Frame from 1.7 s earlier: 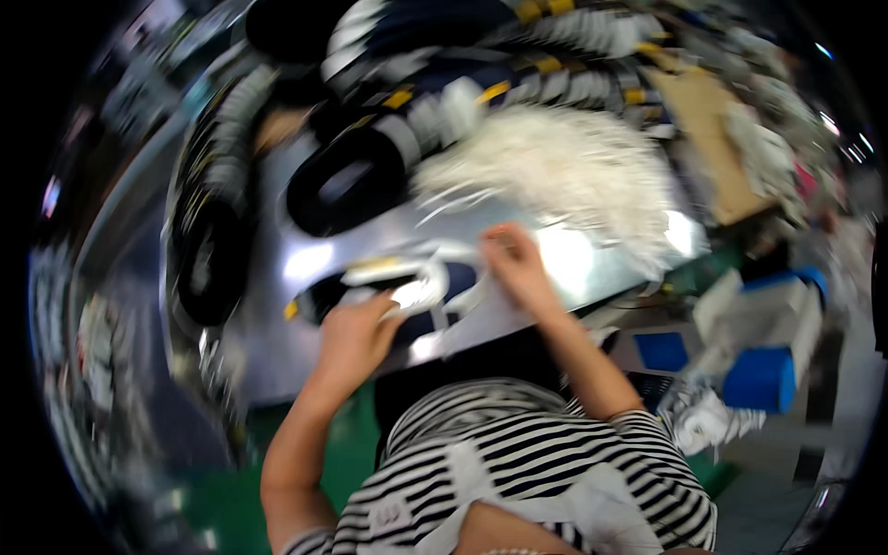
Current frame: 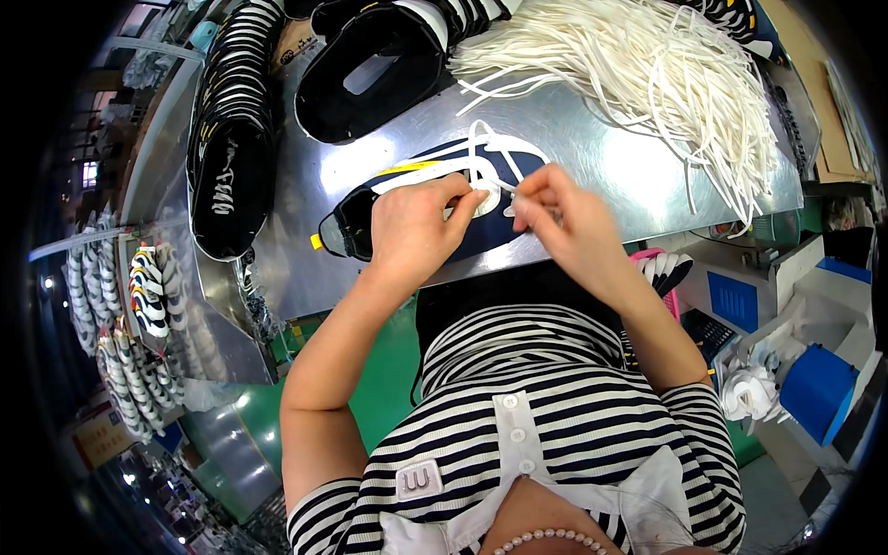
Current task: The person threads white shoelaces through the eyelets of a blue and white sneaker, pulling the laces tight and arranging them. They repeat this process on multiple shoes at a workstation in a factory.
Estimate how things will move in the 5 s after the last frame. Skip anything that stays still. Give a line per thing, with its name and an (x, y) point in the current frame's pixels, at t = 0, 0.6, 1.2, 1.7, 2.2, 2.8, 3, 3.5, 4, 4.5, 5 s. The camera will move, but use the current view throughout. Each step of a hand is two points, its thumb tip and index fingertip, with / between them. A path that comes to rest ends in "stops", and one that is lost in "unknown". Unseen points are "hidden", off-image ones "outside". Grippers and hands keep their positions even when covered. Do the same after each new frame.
navy and white sneaker upper: (437, 201) (432, 213) (430, 194) (437, 206) (441, 205) (459, 180) (451, 190) (455, 187) (449, 204) (447, 194) (448, 197)
white shoelace: (487, 160) (486, 161) (476, 253) (480, 244) (478, 246) (515, 226) (512, 188) (496, 209) (492, 208) (493, 218) (493, 222)
small lacing hook tool: (516, 203) (543, 185) (570, 167) (567, 179) (574, 187) (591, 158) (617, 176) (529, 178) (514, 165) (504, 189) (516, 211)
left hand: (483, 196)/(465, 202) (479, 228)/(478, 207) (452, 247)/(455, 233) (455, 221)/(456, 217) (418, 214)/(416, 213) (425, 253)/(422, 251) (435, 185)/(430, 182) (453, 182)/(449, 176) (441, 162)/(454, 185) (467, 192)/(464, 183) (466, 196)/(461, 189)
right hand: (516, 206)/(522, 198) (486, 218)/(498, 209) (519, 199)/(544, 158) (523, 196)/(550, 165) (533, 204)/(553, 175) (560, 163)/(586, 135) (571, 171)/(571, 154) (496, 187)/(496, 171) (487, 177)/(494, 155) (483, 203)/(498, 172) (487, 235)/(497, 192)

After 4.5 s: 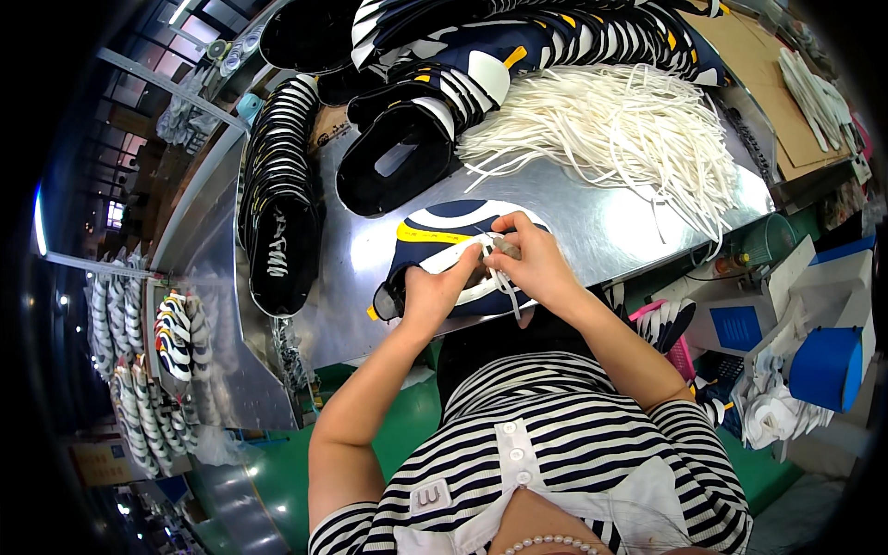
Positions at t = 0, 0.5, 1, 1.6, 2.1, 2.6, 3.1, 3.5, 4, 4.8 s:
navy and white sneaker upper: (461, 254) (461, 255) (457, 259) (461, 263) (460, 269) (457, 271) (458, 279) (464, 276) (465, 270) (461, 280)
small lacing hook tool: (505, 247) (514, 262) (509, 252) (526, 272) hidden hidden hidden (518, 289) hidden hidden
left hand: (476, 251)/(473, 245) (475, 253)/(471, 249) (477, 268)/(470, 253) (476, 274)/(468, 260) (470, 273)/(477, 288) (473, 284)/(470, 280) (469, 320)/(461, 314) (480, 299)/(459, 287) (484, 306)/(478, 290) (487, 321)/(486, 307)
right hand: (489, 259)/(499, 234) (493, 283)/(499, 248) (487, 263)/(501, 233) (504, 272)/(509, 265) (513, 249)/(516, 242) (486, 231)/(488, 222) (494, 217)/(493, 209) (513, 292)/(513, 276) (499, 293)/(505, 280) (496, 292)/(501, 280)

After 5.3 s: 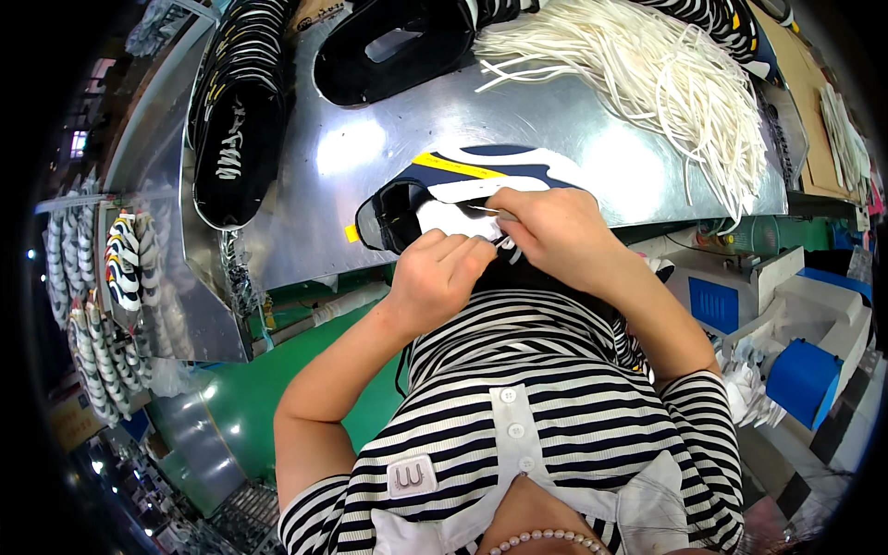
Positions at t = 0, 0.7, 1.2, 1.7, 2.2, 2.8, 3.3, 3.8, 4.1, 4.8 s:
navy and white sneaker upper: (472, 198) (458, 208) (448, 214) (452, 205) (469, 185) (457, 173) (475, 167) (467, 174) (469, 172) (489, 151)
white shoelace: (508, 246) (510, 225) (499, 228) (501, 224) (515, 196) (496, 178) (510, 180) (508, 164) (506, 167) (528, 149)
small lacing hook tool: (488, 211) (522, 173) (524, 192) hidden hidden hidden hidden (543, 158) (534, 172) hidden
left hand: (482, 259)/(487, 250) (490, 230)/(442, 164) (469, 207)/(443, 181) (472, 211)/(455, 181) (459, 170)/(450, 147) (487, 199)/(471, 184) (489, 185)/(480, 165) (500, 196)/(489, 175) (501, 204)/(488, 175) (512, 179)/(489, 166)
right hand: (508, 230)/(504, 214) (488, 188)/(486, 180) (503, 194)/(503, 179) (496, 199)/(501, 181) (543, 169)/(544, 156) (534, 188)/(538, 182) (515, 274)/(514, 269) (514, 156)/(518, 146) (508, 167)/(511, 159) (539, 188)/(544, 174)

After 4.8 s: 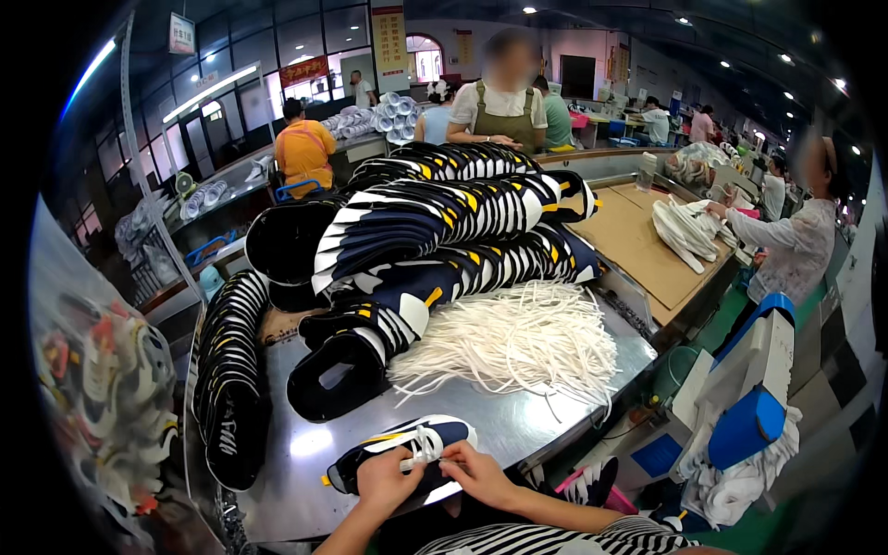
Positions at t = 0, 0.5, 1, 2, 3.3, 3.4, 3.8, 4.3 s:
navy and white sneaker upper: (402, 455) (395, 466) (395, 468) (390, 464) (397, 474) (403, 473) (391, 483) (397, 476)
white shoelace: (425, 447) (416, 456) (416, 455) (416, 449) (423, 465) (430, 482) (414, 477) (427, 468)
left hand: (423, 469)/(407, 464) (418, 475)/(401, 467) (418, 476)/(404, 470) (418, 470)/(405, 463) (422, 483)/(413, 478) (429, 485)/(420, 478) (417, 488)/(409, 484) (424, 487)/(415, 486)
right hand: (439, 468)/(442, 458) (435, 478)/(437, 472) (437, 479)/(440, 475) (442, 472)/(445, 474) (457, 455)/(455, 447) (432, 463)/(425, 454) (415, 467)/(414, 461) (424, 466)/(421, 458)

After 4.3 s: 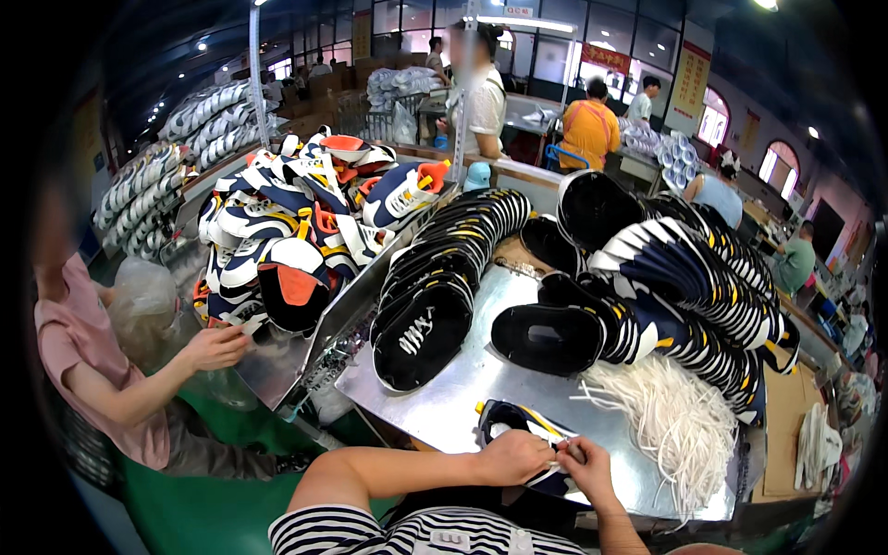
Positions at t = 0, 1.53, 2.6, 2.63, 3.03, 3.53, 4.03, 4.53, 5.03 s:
navy and white sneaker upper: (534, 444) (511, 443) (518, 443) (515, 444) (519, 447) (525, 441) (537, 434) stops
white shoelace: (558, 458) (538, 458) (540, 451) (536, 452) (541, 447) (542, 438) (553, 438) stops
small lacing hook tool: (576, 451) (562, 439) hidden hidden hidden (564, 440) (577, 473) (566, 464) (555, 455)
left hand: (546, 470)/(542, 463) (533, 446)/(525, 419) (528, 438)/(529, 411) (528, 438)/(528, 412) (532, 446)/(538, 416) (539, 428)/(540, 410) (532, 436)/(529, 404) (530, 442)/(528, 430) (530, 440)/(525, 432)
right hand: (558, 455)/(561, 447) (550, 436)/(551, 431) (562, 441)/(565, 434) (556, 439)/(562, 430) (568, 437)/(571, 430) (552, 438)/(554, 432) (561, 466)/(560, 460) (572, 438)/(566, 441) (549, 454)/(539, 464)

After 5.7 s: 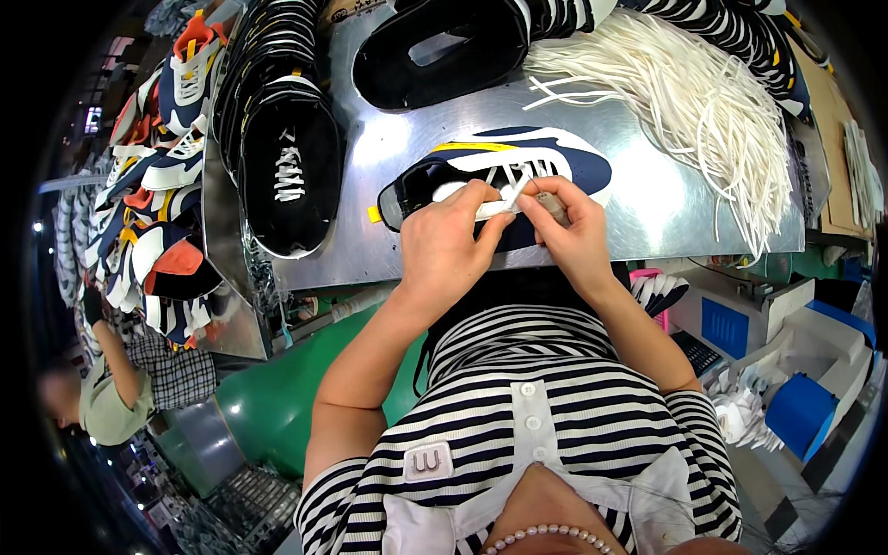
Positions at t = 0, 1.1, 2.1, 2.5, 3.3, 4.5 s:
navy and white sneaker upper: (495, 187) (494, 187) (481, 200) (488, 208) (260, 166) hidden
white shoelace: (522, 180) (524, 176) (523, 190) (527, 185) (243, 182) hidden
small lacing hook tool: (548, 205) (529, 223) hidden hidden (618, 153) hidden
left hand: (510, 219)/(490, 204) (504, 215)/(488, 195) (493, 244)/(471, 230) (448, 260)/(454, 239) (289, 109)/(258, 105) unknown
right hand: (522, 202)/(522, 200) (535, 231)/(540, 229) (557, 151)/(564, 143) (555, 160)/(552, 154) (598, 150)/(603, 144) (575, 65)/(578, 68)

